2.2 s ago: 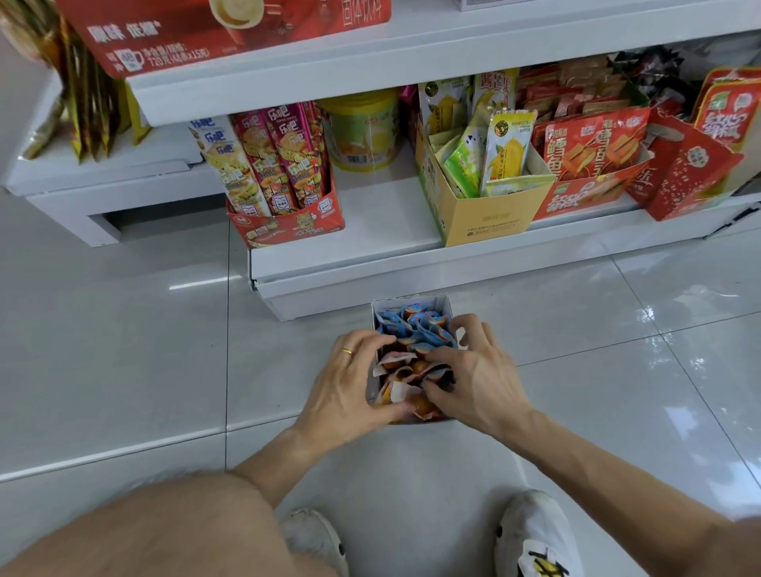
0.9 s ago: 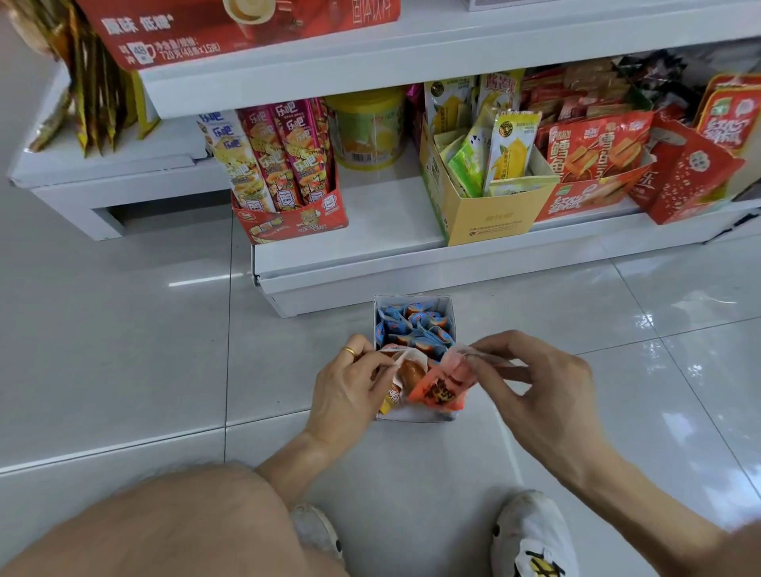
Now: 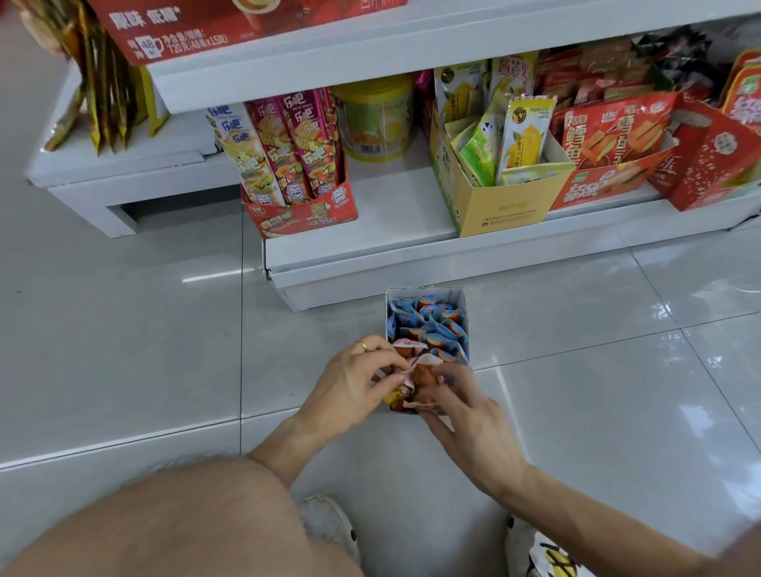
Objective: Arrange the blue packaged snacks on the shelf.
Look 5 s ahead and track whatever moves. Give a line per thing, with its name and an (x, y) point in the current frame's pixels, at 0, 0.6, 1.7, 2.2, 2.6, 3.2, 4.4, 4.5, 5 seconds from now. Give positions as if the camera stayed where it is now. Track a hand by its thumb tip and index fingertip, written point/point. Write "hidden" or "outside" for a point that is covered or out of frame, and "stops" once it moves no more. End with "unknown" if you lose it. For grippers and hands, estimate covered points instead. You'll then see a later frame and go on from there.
pink snack packet: hidden (430, 387) hidden (400, 385) (410, 364) (413, 361) stops
small orange-yellow snack packet: (396, 391) (402, 372) (394, 355) (395, 361) (402, 350) (409, 346) hidden hidden hidden
left hand: (408, 374)/(411, 367) (395, 357)/(399, 349) (392, 368)/(387, 326) (398, 391)/(384, 348) (400, 375)/(391, 371) (388, 362)/(401, 348) (435, 395)/(422, 363) (447, 396)/(429, 363) (442, 384)/(432, 383)
right hand: (423, 409)/(422, 389) (455, 381)/(444, 380) (403, 394)/(391, 391) (412, 374)/(417, 349) (434, 402)/(428, 393) (402, 386)/(400, 377) (441, 389)/(451, 385) (441, 387)/(457, 384) (461, 354)/(463, 355)

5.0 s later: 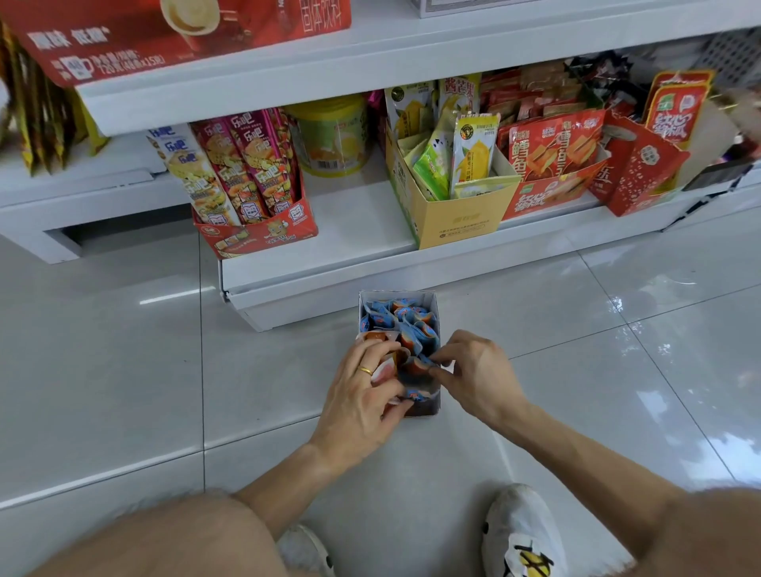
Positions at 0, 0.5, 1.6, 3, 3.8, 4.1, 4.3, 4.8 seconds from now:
left hand: (410, 396)/(400, 396) (405, 394)/(393, 393) (408, 395)/(401, 392) (387, 397)/(371, 356) (392, 382)/(386, 377) (391, 387)/(388, 381) (391, 392)/(389, 376) (399, 391)/(401, 379)
right hand: (428, 365)/(430, 365) (426, 372)/(427, 371) (440, 331)/(423, 333) (413, 418)/(413, 382) (424, 423)/(416, 386) (424, 395)/(413, 380) (418, 410)/(420, 375) (425, 392)/(407, 379)

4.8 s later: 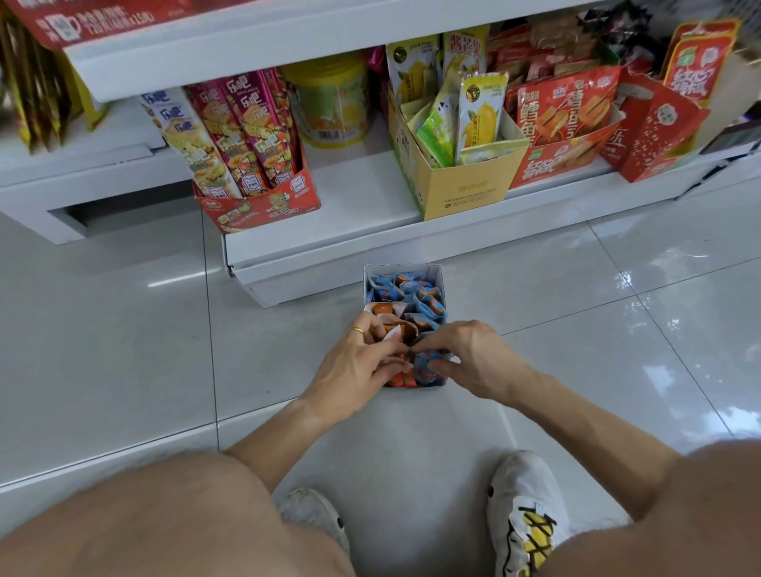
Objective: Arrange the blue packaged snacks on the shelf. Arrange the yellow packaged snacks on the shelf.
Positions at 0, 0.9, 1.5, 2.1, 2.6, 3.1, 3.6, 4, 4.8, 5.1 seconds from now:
blue snack display box: (405, 327) (405, 327) (405, 327) (399, 323) (366, 194) (363, 172) (358, 162) (356, 151) (381, 145) (381, 145)
yellow snack display box: (457, 153) (457, 153) (457, 153) (457, 153) (457, 153) (457, 153) (457, 153) (457, 153) (546, 171) (591, 273)
pink snack packet: (394, 339) (399, 344) (341, 143) stops
small blue snack packet: (429, 365) (432, 350) (389, 160) stops
left hand: (404, 361)/(407, 350) (385, 337)/(406, 327) (367, 357)/(351, 332) (364, 368)/(381, 353) (326, 229)/(339, 221) (367, 212)/(336, 187) (360, 195)/(323, 212) (422, 201)/(403, 185) (488, 256)/(509, 221) (521, 382)/(541, 366)
right hand: (430, 363)/(412, 350) (443, 361)/(437, 342) (448, 378)/(452, 353) (461, 368)/(439, 358) (425, 224)/(407, 223) (407, 222)/(400, 205) (399, 197)/(403, 214) (505, 191)/(510, 214) (574, 149)/(582, 162) (611, 261)/(636, 286)

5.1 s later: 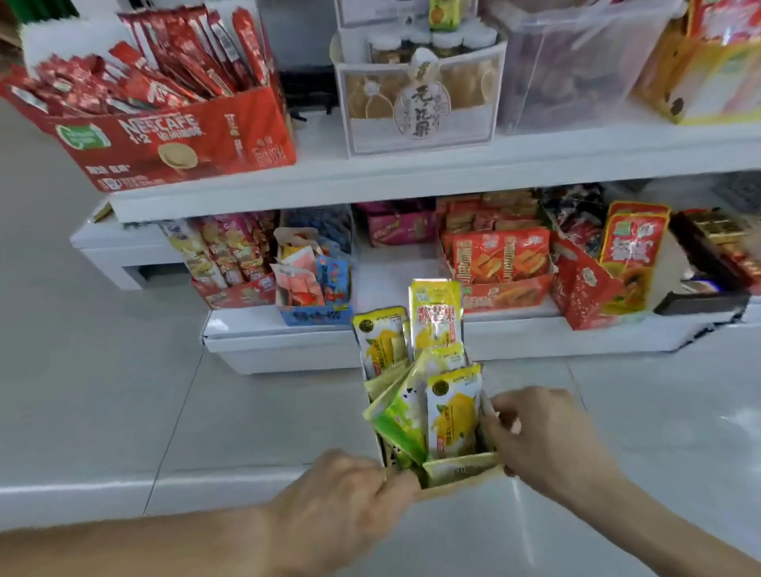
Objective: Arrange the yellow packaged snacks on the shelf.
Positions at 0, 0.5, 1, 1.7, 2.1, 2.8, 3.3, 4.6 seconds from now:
yellow snack display box: (426, 416) (424, 455) (414, 441) stops
yellow packet with red lettering: (435, 316) (435, 316) (435, 316) (450, 378) (442, 401) (461, 419) (469, 436) hidden
yellow and white packet with black logo: (382, 340) (382, 340) (382, 340) (382, 340) (382, 340) (382, 340) (382, 340) (480, 407)
yellow and white packet with black logo: (453, 412) (453, 412) (433, 466) (429, 465) (429, 465) (429, 465) (429, 465) (450, 453)
green and cream snack packet: (402, 408) (402, 408) (395, 426) (391, 426) (394, 426) (406, 441) (408, 444) hidden
left hand: (374, 510)/(387, 498) (422, 505)/(406, 487) (398, 441)/(391, 421) (389, 464)/(422, 446) (408, 464)/(420, 464) (418, 454)/(423, 415) (418, 456)/(428, 426) (453, 470)/(450, 418)
right hand: (488, 408)/(510, 440) (468, 460)/(477, 460) (462, 455)/(448, 443) (451, 386)/(485, 347) (461, 401)/(455, 394) (455, 430)/(456, 403) (443, 378)/(453, 367) (496, 402)/(494, 403)

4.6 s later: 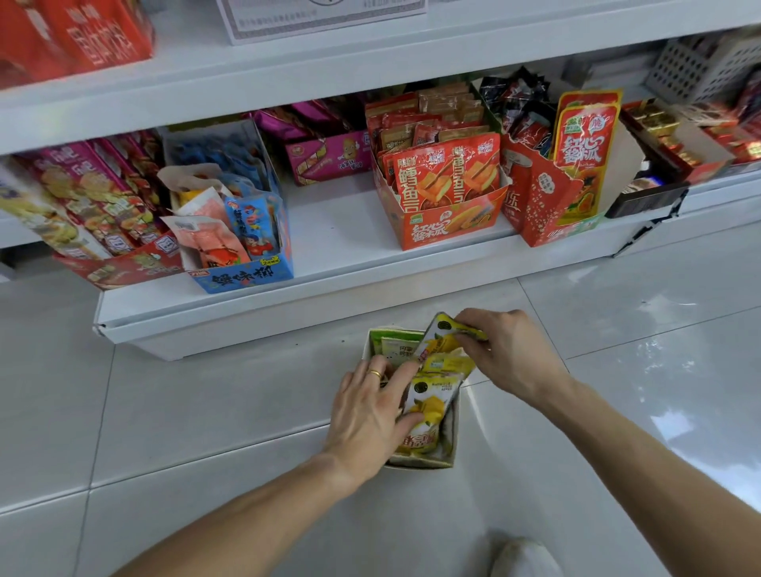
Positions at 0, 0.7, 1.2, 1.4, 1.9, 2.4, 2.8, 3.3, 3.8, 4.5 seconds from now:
yellow packet with red lettering: hidden hidden (433, 364) (437, 357) (428, 354) (409, 365) (399, 373) (387, 381) (372, 362) (340, 379)
yellow and white packet with black logo: (449, 345) (437, 354) (431, 340) (443, 331) (427, 340) (428, 364) (421, 374) (416, 377) (396, 360) (404, 328)
yellow and white packet with black logo: (428, 409) (393, 430) (393, 430) (393, 430) (393, 430) (393, 430) (393, 430) (393, 430) (393, 430) (379, 442)
green and cream snack packet: hidden (347, 414) (347, 414) (347, 414) (347, 414) (347, 414) (347, 414) (347, 414) (347, 414) (329, 444)
left hand: (426, 413)/(416, 361) (390, 369)/(399, 348) (380, 367)/(416, 336) (371, 364)/(402, 339) (387, 373)/(399, 337) (385, 376)/(398, 349) (383, 374)/(403, 349) (383, 381)/(390, 357) (355, 391)/(377, 344) (386, 483)/(350, 404)
right hand: (462, 335)/(460, 336) (433, 370)/(434, 328) (438, 339)/(439, 327) (446, 335)/(450, 324) (429, 372)/(427, 337) (442, 362)/(423, 345) (441, 365)/(429, 357) (436, 366)/(423, 358) (421, 355)/(418, 346) (410, 433)/(381, 374)

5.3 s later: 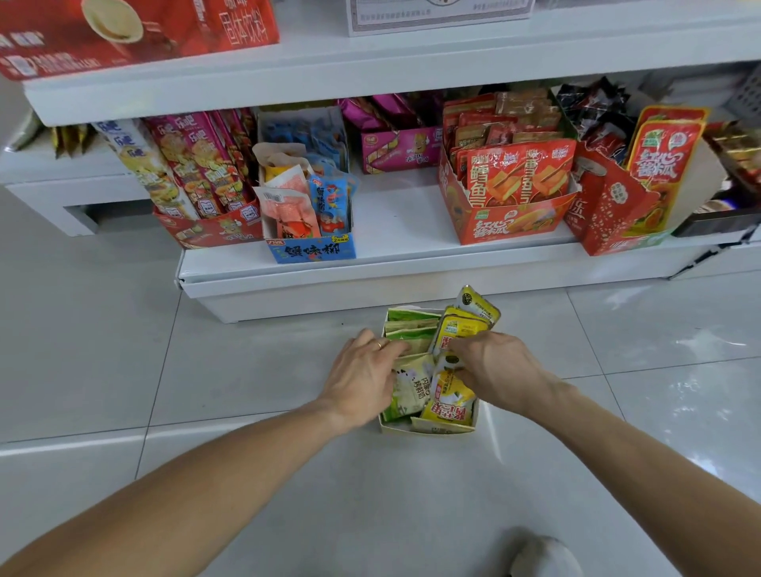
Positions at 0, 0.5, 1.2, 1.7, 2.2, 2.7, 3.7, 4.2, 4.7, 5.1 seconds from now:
yellow and white packet with black logo: (478, 308) (478, 308) (478, 308) (478, 308) (472, 313) (500, 283) (449, 418) (450, 424) stops
green and cream snack packet: (410, 384) (407, 396) (403, 372) (405, 389) (408, 387) (409, 386) (405, 393) (412, 369) (414, 363) (447, 363)
left hand: (393, 372)/(406, 343) (413, 396)/(414, 370) (395, 367)/(406, 354) (416, 388)/(415, 362) (423, 379)/(413, 325) (442, 383)/(413, 311) (410, 390)/(412, 358) (388, 372)/(391, 359) (397, 380)/(390, 358) (421, 422)/(403, 397)
right hand: (459, 368)/(455, 355) (437, 418)/(439, 413) (397, 417)/(411, 412) (441, 403)/(441, 375) (455, 350)/(467, 329) (521, 277)/(522, 271) (457, 422)/(451, 401) (470, 385)/(459, 377) (421, 356)/(420, 338) (470, 364)/(474, 359)

